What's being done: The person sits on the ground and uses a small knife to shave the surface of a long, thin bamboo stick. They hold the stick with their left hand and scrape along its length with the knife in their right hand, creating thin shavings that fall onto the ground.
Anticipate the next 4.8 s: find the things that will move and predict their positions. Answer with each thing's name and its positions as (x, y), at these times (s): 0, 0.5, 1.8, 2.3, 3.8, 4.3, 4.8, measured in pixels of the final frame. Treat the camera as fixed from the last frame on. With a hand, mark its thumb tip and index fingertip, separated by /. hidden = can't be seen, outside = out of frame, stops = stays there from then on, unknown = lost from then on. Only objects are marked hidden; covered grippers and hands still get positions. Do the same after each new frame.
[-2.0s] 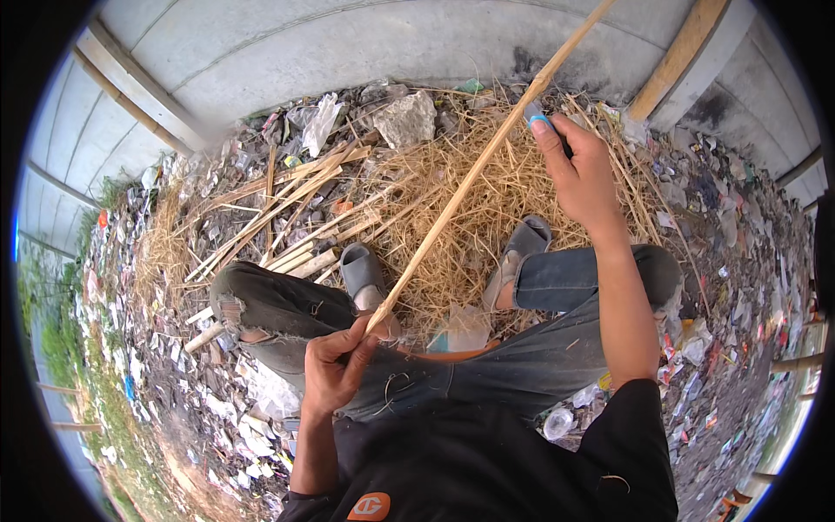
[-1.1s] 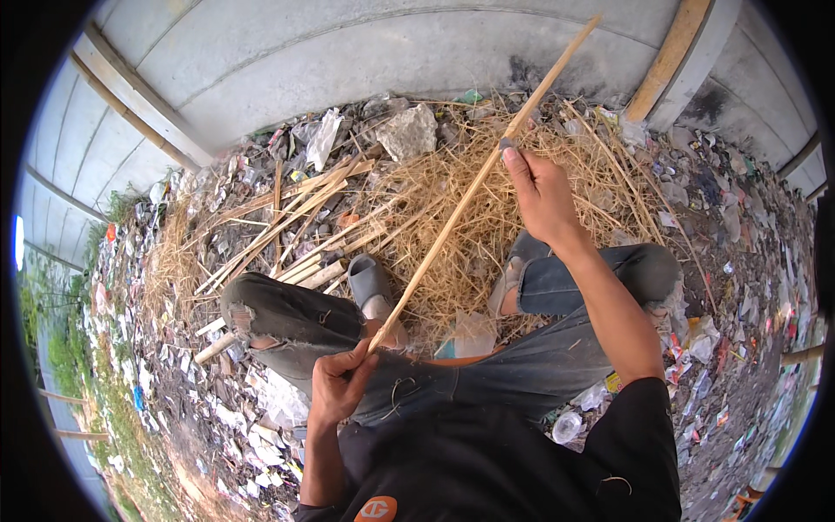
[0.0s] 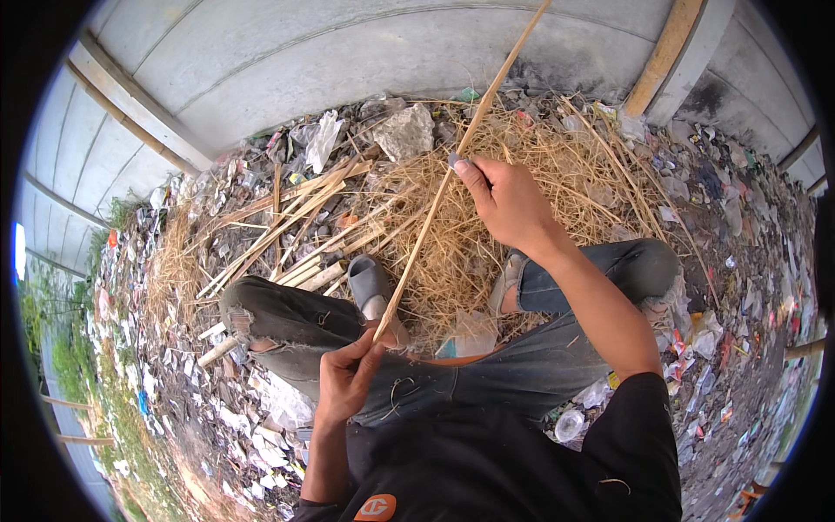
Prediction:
blue utility knife: (461, 167) (443, 204) (437, 242) (442, 252) (429, 255) (424, 262) (425, 269)
left hand: (380, 346)/(380, 326) (382, 337)/(384, 319) (384, 345)/(391, 327) (387, 346)/(392, 329) (388, 333)/(394, 320) (390, 330)/(394, 317) (391, 325)/(395, 314)
right hand: (456, 167)/(470, 193) (440, 199)/(463, 218) (425, 225)/(434, 256) (430, 237)/(446, 264) (424, 251)/(439, 268) (420, 258)/(438, 273) (418, 261)/(440, 279)

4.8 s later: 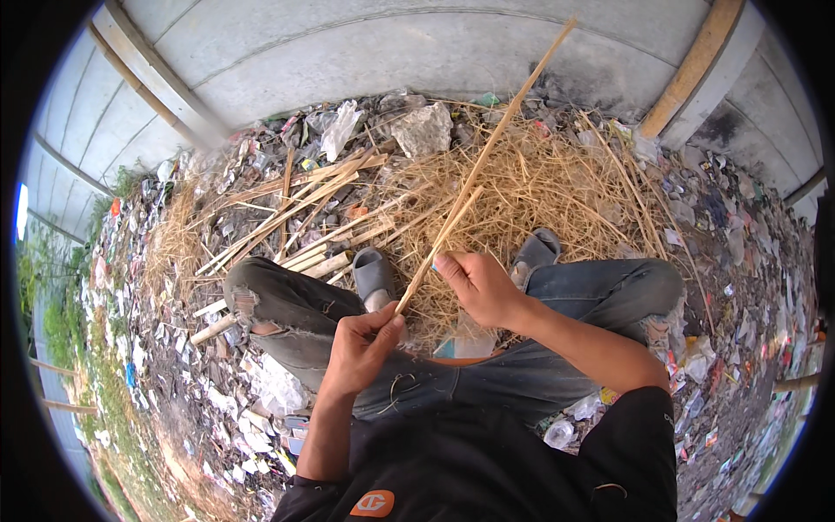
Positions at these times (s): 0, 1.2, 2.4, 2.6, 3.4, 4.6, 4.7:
long thin bamboo stick: (470, 185) (461, 182) (451, 176) (457, 177) (434, 150) (402, 106) (401, 107)
blue utility knife: (440, 266) (450, 256) (435, 265) (444, 246) (420, 234) (403, 142) (402, 145)
left hand: (400, 319)/(404, 308) (406, 313)/(397, 291) (394, 300)/(410, 302) (393, 312)/(405, 315) (383, 286)/(399, 287) (392, 167)/(402, 153) (392, 169)/(401, 156)
right hand: (435, 258)/(453, 278) (429, 275)/(453, 279) (424, 277)/(445, 269) (436, 248)/(460, 251) (408, 243)/(435, 234) (389, 144)/(412, 152) (387, 147)/(411, 155)

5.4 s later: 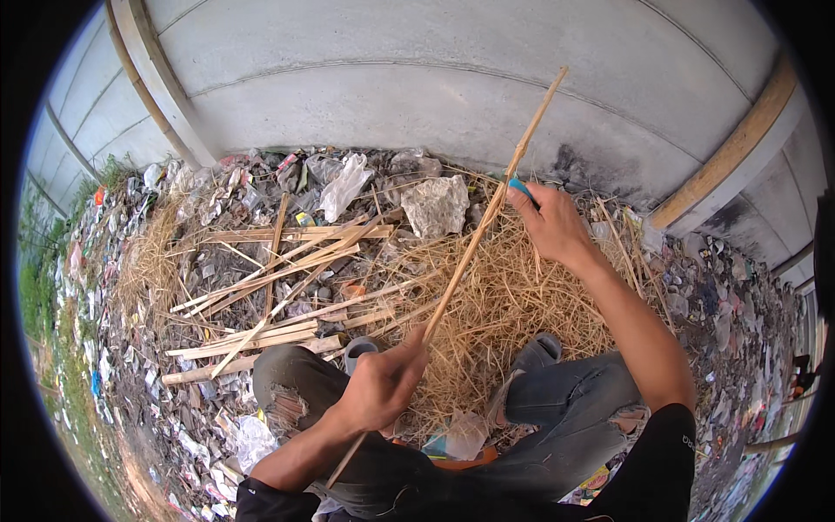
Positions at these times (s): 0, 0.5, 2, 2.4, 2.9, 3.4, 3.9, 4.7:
long thin bamboo stick: (462, 268) (495, 256) (442, 260) (445, 263) (472, 265) (456, 267) (464, 282) (552, 413)
blue utility knife: (523, 193) (603, 179) (498, 270) (456, 296) (568, 207) (491, 244) (523, 221) (645, 379)
left hand: (420, 364)/(418, 329) (421, 382)/(423, 348) (422, 355)/(426, 322) (423, 357)/(424, 324) (419, 384)/(434, 353) (408, 372)/(431, 348) (403, 382)/(426, 361) (413, 476)/(427, 445)
right hand: (514, 183)/(530, 208) (585, 170)/(585, 209) (484, 276)/(505, 284) (448, 299)/(478, 293) (557, 201)/(570, 185) (487, 246)/(508, 264) (505, 232)/(524, 253) (631, 364)/(620, 359)

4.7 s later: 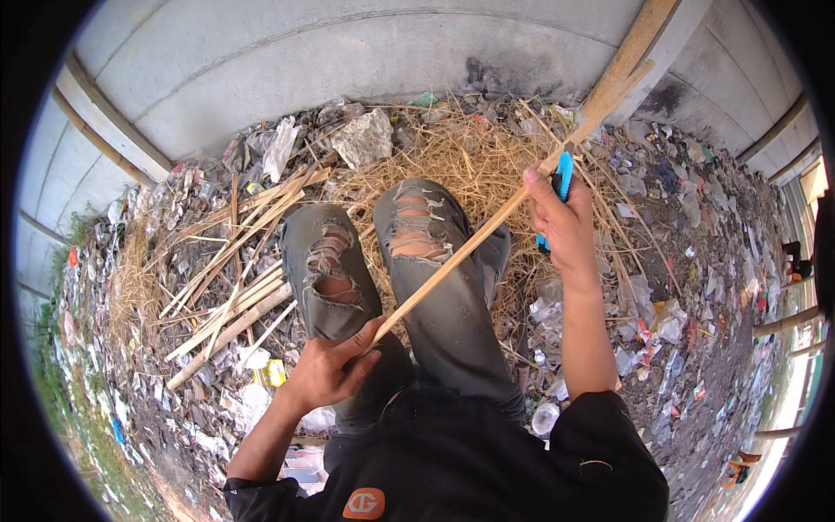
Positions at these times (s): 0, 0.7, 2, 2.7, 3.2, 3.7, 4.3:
long thin bamboo stick: (472, 243) (462, 273) (462, 259) stops
blue utility knife: (558, 189) (511, 261) (509, 228) (495, 258) (516, 231) (487, 252) (509, 229)
left hand: (369, 355)/(373, 316) (348, 369)/(349, 347) (371, 356)/(370, 339) (375, 348)/(371, 333) (364, 358)/(364, 333) (347, 368)/(350, 347) (349, 368)/(355, 348)
right hand: (530, 173)/(525, 177) (511, 256)/(505, 267) (506, 223)/(505, 254) (495, 249)/(494, 281) (498, 217)/(504, 235) (483, 249)/(478, 261) (505, 225)/(503, 252)

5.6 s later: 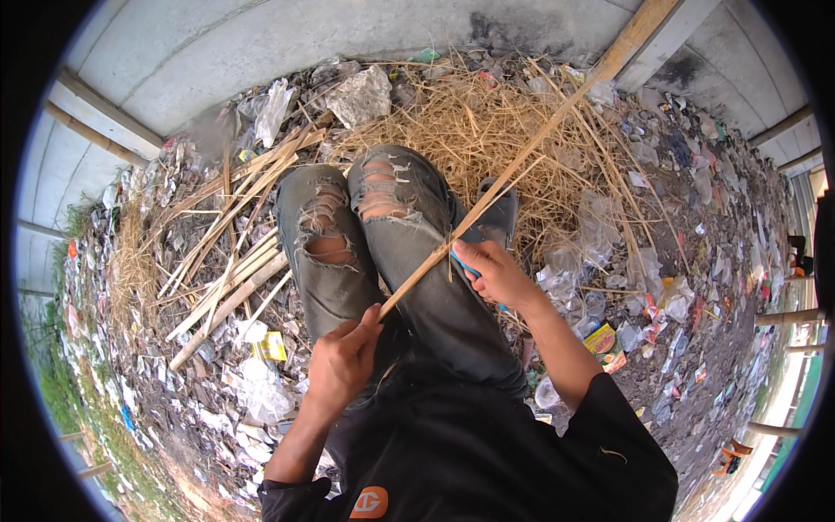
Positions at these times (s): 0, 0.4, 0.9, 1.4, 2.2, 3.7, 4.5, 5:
long thin bamboo stick: (479, 209) (485, 205) (499, 216) (486, 211) (481, 208) (486, 212) (490, 217) (487, 220)
blue utility knife: (466, 268) (494, 238) (505, 255) (544, 212) (446, 263) (460, 271) (501, 227) (556, 208)
right hand: (457, 240)/(472, 278) (464, 245)/(472, 247) (475, 279)/(480, 282) (533, 208)/(538, 219) (453, 252)/(452, 263) (467, 237)/(479, 277) (473, 230)/(488, 235) (518, 230)/(532, 223)

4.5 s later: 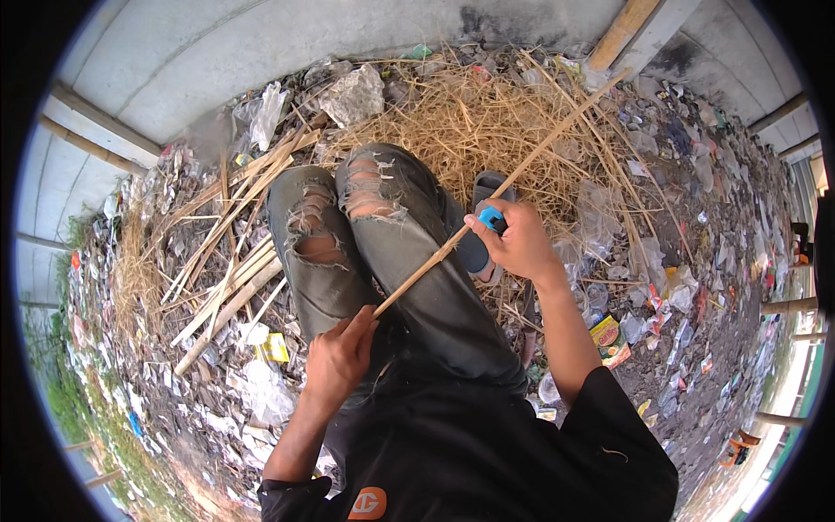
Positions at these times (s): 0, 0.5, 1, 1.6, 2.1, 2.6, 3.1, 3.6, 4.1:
long thin bamboo stick: (483, 211) (479, 214) (473, 209) (467, 221) (464, 220) (461, 221) (464, 232) (458, 234) (458, 242)
blue utility knife: (493, 221) (549, 199) (472, 236) (471, 232) (457, 255) (489, 209) (584, 182) (500, 207) (578, 183)
left hand: (373, 325)/(371, 308) (374, 328)/(371, 312) (368, 331)/(368, 319) (351, 343)/(352, 335) (347, 346)/(349, 337) (343, 352)/(347, 343) (320, 375)/(325, 366) (312, 373)/(313, 363) (304, 376)/(303, 363)
right hand: (464, 225)/(481, 229) (511, 223)/(525, 215) (467, 229)/(488, 239) (475, 216)/(498, 225) (445, 259)/(471, 258) (468, 223)/(493, 232) (573, 174)/(575, 192) (498, 211)/(511, 219) (566, 181)/(566, 197)

